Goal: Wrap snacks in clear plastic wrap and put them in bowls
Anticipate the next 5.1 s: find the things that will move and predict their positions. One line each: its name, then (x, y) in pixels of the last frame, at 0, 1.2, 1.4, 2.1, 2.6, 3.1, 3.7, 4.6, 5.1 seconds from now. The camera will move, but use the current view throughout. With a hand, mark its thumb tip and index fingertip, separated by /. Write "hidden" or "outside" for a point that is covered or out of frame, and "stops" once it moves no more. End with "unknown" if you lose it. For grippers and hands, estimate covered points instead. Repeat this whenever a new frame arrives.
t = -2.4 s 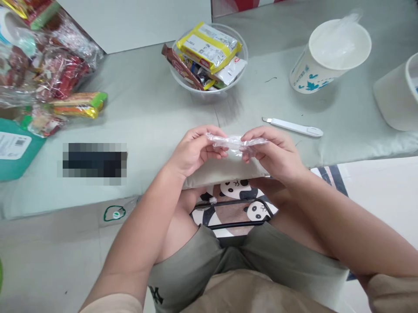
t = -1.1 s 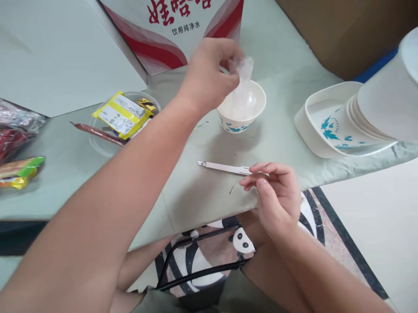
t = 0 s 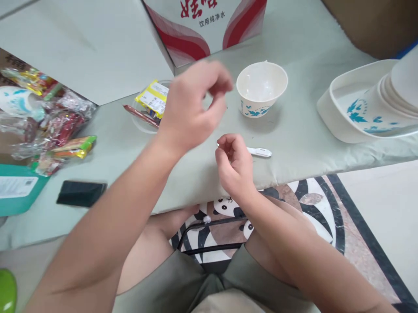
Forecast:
bunch of yellow and green snack packets: (74, 148) (84, 156) (85, 156) (142, 167) (176, 163) (181, 161) (176, 161) (154, 155) (154, 158)
clear plastic wrap sheet: (74, 148) (86, 156) (88, 156) (145, 165) (179, 162) (184, 161) (180, 157) (161, 153) (163, 157)
white utility knife: (256, 152) (256, 152) (256, 152) (256, 152) (239, 150) (231, 148) (188, 182) (180, 190) (216, 151)
left hand: (219, 99)/(235, 99) (43, 186)/(40, 187) (42, 186)/(38, 187) (86, 170)/(109, 161) (170, 169)/(152, 142) (174, 165)/(167, 143) (176, 174)/(175, 155) (146, 163)/(136, 150) (131, 161)/(136, 149)
right hand: (219, 153)/(217, 148) (82, 168)/(73, 155) (85, 163)/(75, 154) (145, 180)/(155, 165) (225, 159)/(225, 147) (214, 156)/(220, 152) (164, 169)/(173, 180) (162, 191)/(173, 200) (213, 158)/(216, 154)

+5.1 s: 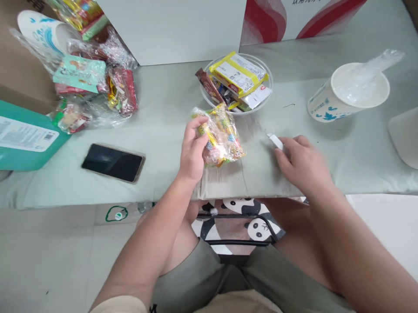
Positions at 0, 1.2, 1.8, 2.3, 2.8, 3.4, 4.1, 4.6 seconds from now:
bunch of yellow and green snack packets: (220, 136) (235, 143) (243, 157) (239, 158) (232, 160) (233, 159) (233, 159) (232, 154)
clear plastic wrap sheet: (220, 137) (236, 162) (243, 182) (239, 186) (235, 182) (229, 168) (229, 167) (226, 169)
white utility knife: (278, 143) (295, 152) stops
left hand: (208, 133)/(205, 121) (222, 136)/(223, 121) (246, 163)/(245, 131) (236, 160)/(234, 132) (213, 144)/(213, 141) (189, 133)/(183, 125) (189, 150)/(192, 156) (212, 159)/(214, 161)
right hand: (276, 150)/(274, 147) (249, 186)/(249, 191) (256, 160)/(263, 145) (248, 167)/(241, 163) (252, 162)/(244, 159) (253, 160)/(246, 153) (264, 153)/(256, 145) (222, 166)/(223, 156)

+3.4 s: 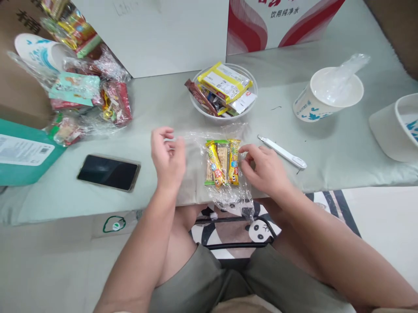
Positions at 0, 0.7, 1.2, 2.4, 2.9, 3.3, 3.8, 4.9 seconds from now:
bunch of yellow and green snack packets: (223, 163) (223, 163) (223, 157) (230, 156) (268, 143) (207, 85) (209, 80) (198, 76)
clear plastic wrap sheet: (222, 171) (223, 170) (220, 172) (221, 174) (237, 171) (238, 169) (217, 171) (223, 171)
yellow snack bar: hidden hidden hidden hidden (299, 129) (249, 88) (204, 52) hidden
left hand: (182, 140)/(175, 132) (183, 156)/(186, 162) (205, 163)/(207, 165) (200, 163)/(202, 151) (199, 164)/(201, 154) (198, 164)/(202, 156) (198, 164)/(201, 162) (197, 165)/(202, 160)
right hand: (244, 162)/(238, 155) (255, 154)/(248, 147) (215, 170)/(215, 159) (236, 171)/(225, 155) (265, 162)/(271, 134) (216, 101)/(206, 84) (213, 101)/(203, 83) (193, 92)/(206, 100)

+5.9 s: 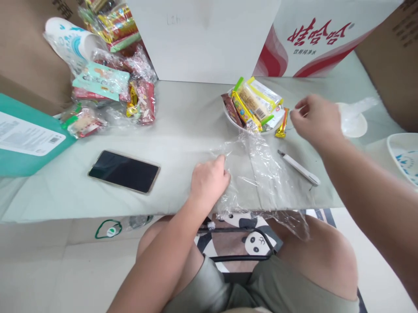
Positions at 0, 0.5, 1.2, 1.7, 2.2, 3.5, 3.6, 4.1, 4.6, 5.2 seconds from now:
clear plastic wrap sheet: (259, 181) (251, 180) (250, 182) (261, 196) (260, 184) (258, 171) (257, 170) (263, 173) (258, 171) (262, 177)
yellow snack bar: (282, 123) (311, 78) (265, 97) stops
left hand: (220, 170)/(222, 163) (220, 170)/(222, 161) (222, 177)/(226, 172) (245, 183)/(242, 168) (227, 154)/(221, 162) (227, 140)/(217, 144) (223, 138)/(214, 141) (226, 201)/(214, 155) (232, 165)/(221, 156) (224, 169)/(221, 173)
right hand: (292, 113)/(293, 111) (310, 104)/(311, 88) (267, 181)/(272, 164) (292, 166)/(282, 170) (308, 155)/(295, 165) (314, 148)/(302, 153) (289, 162)/(298, 148) (296, 166)/(308, 149) (293, 171)/(306, 147) (301, 178)/(301, 177)

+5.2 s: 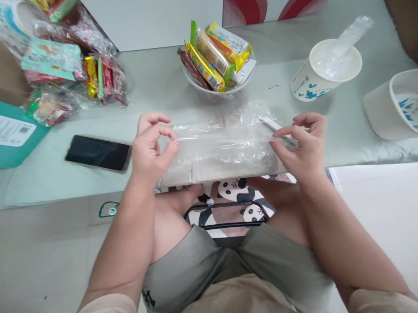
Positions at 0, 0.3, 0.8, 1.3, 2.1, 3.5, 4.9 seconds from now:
clear plastic wrap sheet: (225, 143) (230, 152) (226, 148) (229, 157) (229, 138) (227, 156) (233, 149)
left hand: (178, 138)/(177, 143) (172, 124)/(163, 127) (183, 119)/(171, 121) (187, 136)/(175, 126) (212, 120)/(206, 128) (215, 146)/(212, 132) (209, 142)/(210, 143)
right hand: (271, 140)/(273, 140) (289, 128)/(290, 137) (274, 128)/(280, 131) (269, 140)/(276, 135) (263, 124)/(233, 133) (263, 127)/(243, 151) (248, 141)/(256, 142)

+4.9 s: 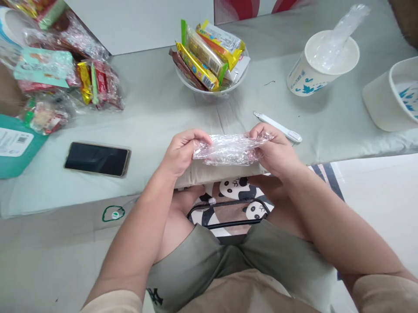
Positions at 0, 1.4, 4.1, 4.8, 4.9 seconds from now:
bunch of yellow and green snack packets: (201, 57) (201, 57) (322, 16) (372, 7) (384, 2)
clear plastic wrap sheet: (230, 150) (253, 146) hidden outside outside
yellow snack bar: (218, 46) (218, 46) outside outside outside
clear plastic bowl of snacks: (211, 64) (211, 64) (320, 27) (364, 15) (372, 11)
left hand: (206, 143)/(207, 144) (224, 135)/(224, 145) (316, 58)/(298, 19) (340, 48)/(336, 44) (353, 46)/(345, 45)
right hand: (245, 140)/(253, 141) (247, 137)/(240, 147) (405, 45)/(412, 38) (301, 119)/(305, 117) (303, 119)/(307, 117)

